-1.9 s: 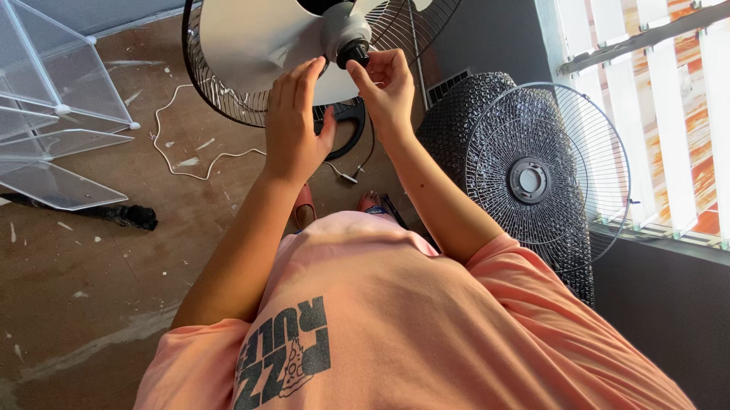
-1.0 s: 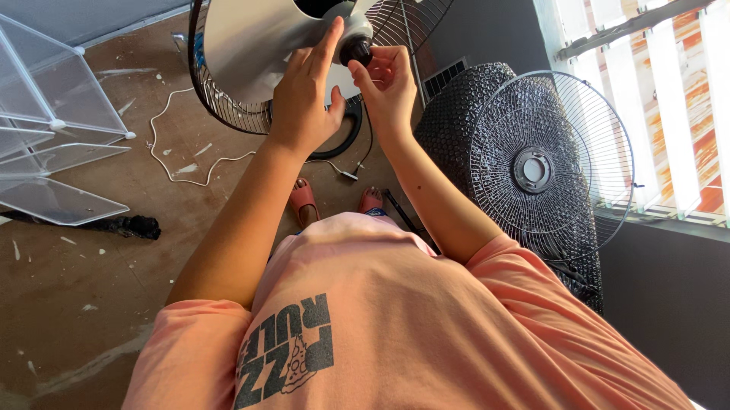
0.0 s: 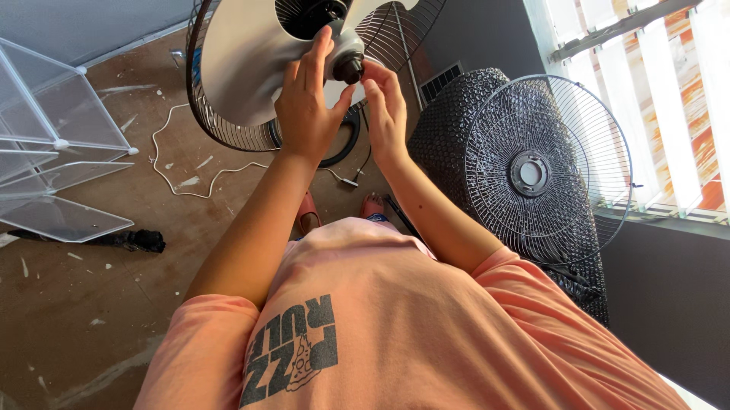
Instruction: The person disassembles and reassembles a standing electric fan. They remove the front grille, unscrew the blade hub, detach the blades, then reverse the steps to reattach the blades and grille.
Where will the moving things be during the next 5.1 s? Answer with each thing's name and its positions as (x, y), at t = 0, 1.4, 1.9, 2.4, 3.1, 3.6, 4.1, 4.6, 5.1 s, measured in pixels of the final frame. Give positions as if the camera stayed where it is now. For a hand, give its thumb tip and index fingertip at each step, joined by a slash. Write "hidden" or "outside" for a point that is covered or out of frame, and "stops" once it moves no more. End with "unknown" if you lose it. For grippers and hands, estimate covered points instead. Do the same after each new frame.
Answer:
black blade hub cap: (349, 68) (347, 58) (349, 57) (348, 59) (350, 63) (352, 63) (331, 85) stops
round wire front fan grille: (542, 171) (542, 171) (542, 171) (542, 171) (542, 171) (542, 171) (542, 171) (542, 171) (555, 179)
left hand: (349, 87)/(323, 29) (350, 86)/(320, 24) (351, 85)/(321, 24) (349, 84)/(320, 26) (351, 87)/(322, 28) (351, 88)/(320, 29) (398, 107)/(385, 45) (434, 132)/(448, 86) (446, 140)/(448, 111)
right hand: (370, 82)/(362, 62) (363, 89)/(364, 66) (359, 92)/(356, 70) (349, 75)/(357, 61) (344, 76)/(359, 66) (345, 78)/(363, 63) (429, 99)/(442, 87) (595, 192)/(599, 190) (615, 224)/(633, 221)

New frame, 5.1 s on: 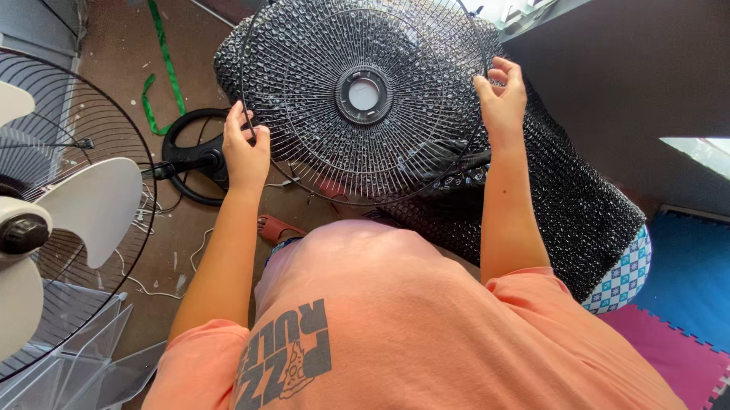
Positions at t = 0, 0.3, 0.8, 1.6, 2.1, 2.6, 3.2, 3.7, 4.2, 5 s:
round wire front fan grille: (364, 93) (368, 93) (335, 91) (204, 192) (134, 224) (105, 218) (118, 229) (110, 225) (95, 236) (67, 249)
left hand: (262, 124)/(238, 99) (257, 131)/(239, 104) (218, 151)/(199, 122) (114, 279)/(123, 259) (83, 305)/(90, 297) (78, 309)/(83, 308) (105, 317)/(100, 320) (94, 321)/(89, 323) (87, 330)/(83, 332) (62, 346)/(65, 348)
right hand: (478, 79)/(496, 61) (475, 75)/(485, 61) (460, 39)/(465, 21) (287, 14)/(277, 4) (233, 59)/(222, 55) (182, 59)/(190, 59) (164, 60)/(156, 58) (161, 47)/(156, 41) (138, 46)/(134, 44) (105, 54)/(101, 53)

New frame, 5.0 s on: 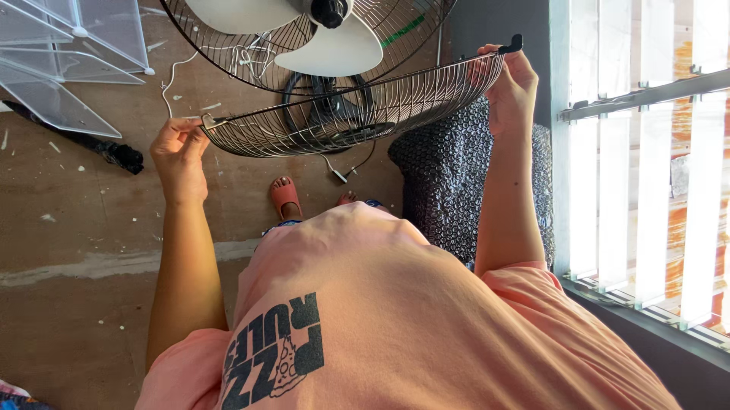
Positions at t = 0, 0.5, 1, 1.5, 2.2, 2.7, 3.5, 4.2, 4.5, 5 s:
round wire front fan grille: (356, 112) (343, 88) (327, 40) (325, 35) (324, 34) (317, 24) (278, 22) (249, 10) (238, 7) outside
left hand: (203, 126)/(200, 127) (187, 108)/(185, 113) (175, 75)/(180, 84) (176, 65)/(168, 56) (170, 65)/(171, 66) (163, 56)/(164, 61) (157, 52)/(109, 20) (226, 50)/outside (219, 43)/outside (223, 39)/outside
right hand: (497, 54)/(492, 48) (489, 37)/(486, 37) outside outside outside outside (242, 30)/outside (215, 23)/outside outside outside

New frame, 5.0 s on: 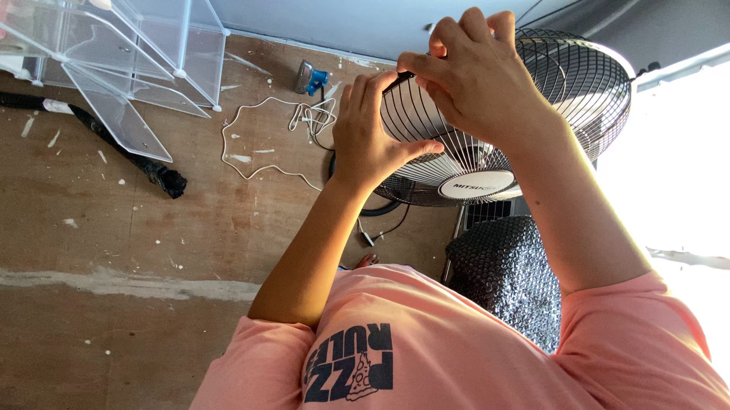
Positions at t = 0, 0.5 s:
right hand: (424, 77)/(411, 70) (444, 98)/(431, 71)

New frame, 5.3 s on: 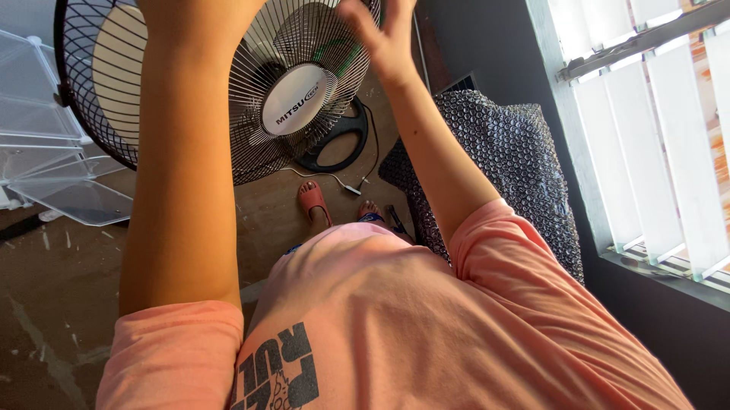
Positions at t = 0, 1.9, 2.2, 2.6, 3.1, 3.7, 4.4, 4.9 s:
round wire front fan grille: (257, 74) (266, 135) (270, 130) (252, 137) (240, 148) (232, 113) (214, 104) (218, 116)
right hand: (356, 11)/outside (238, 169)/(235, 163) (237, 164)/(239, 157) (241, 162)/(243, 161) (250, 182)/(258, 178) (359, 84)/(362, 79) unknown

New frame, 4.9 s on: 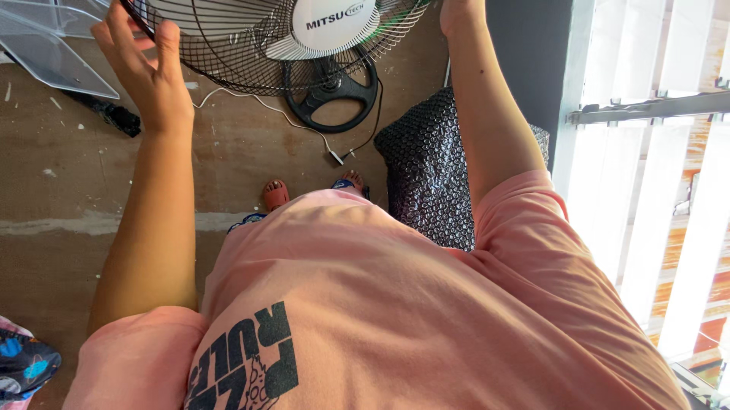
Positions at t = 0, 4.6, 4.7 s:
round wire front fan grille: (297, 25) hidden outside
left hand: (171, 35)/(133, 2) outside outside

